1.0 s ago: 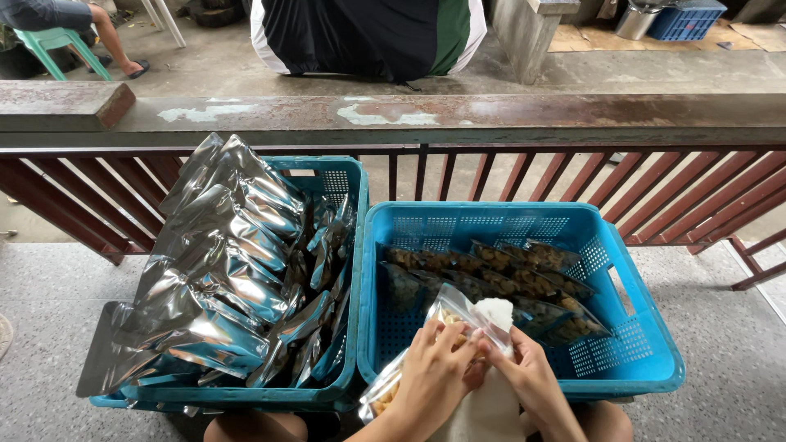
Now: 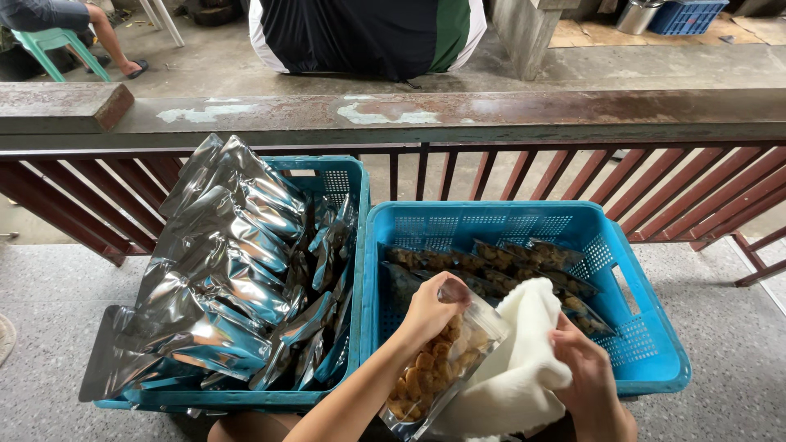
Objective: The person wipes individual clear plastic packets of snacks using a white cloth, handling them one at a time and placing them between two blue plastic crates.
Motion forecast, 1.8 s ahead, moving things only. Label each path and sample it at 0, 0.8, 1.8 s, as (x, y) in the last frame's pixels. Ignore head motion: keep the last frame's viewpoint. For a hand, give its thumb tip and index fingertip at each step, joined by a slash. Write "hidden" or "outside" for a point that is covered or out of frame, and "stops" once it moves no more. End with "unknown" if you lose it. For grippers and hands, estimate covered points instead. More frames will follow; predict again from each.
clear packet of snacks: (440, 366) (426, 373) (427, 378)
white cloth: (513, 366) (484, 363) (488, 369)
left hand: (473, 298)/(463, 292) (465, 299)/(458, 282) (457, 292)/(466, 293)
right hand: (552, 336)/(532, 301) (472, 335)/(474, 298) (469, 312)/(461, 298)

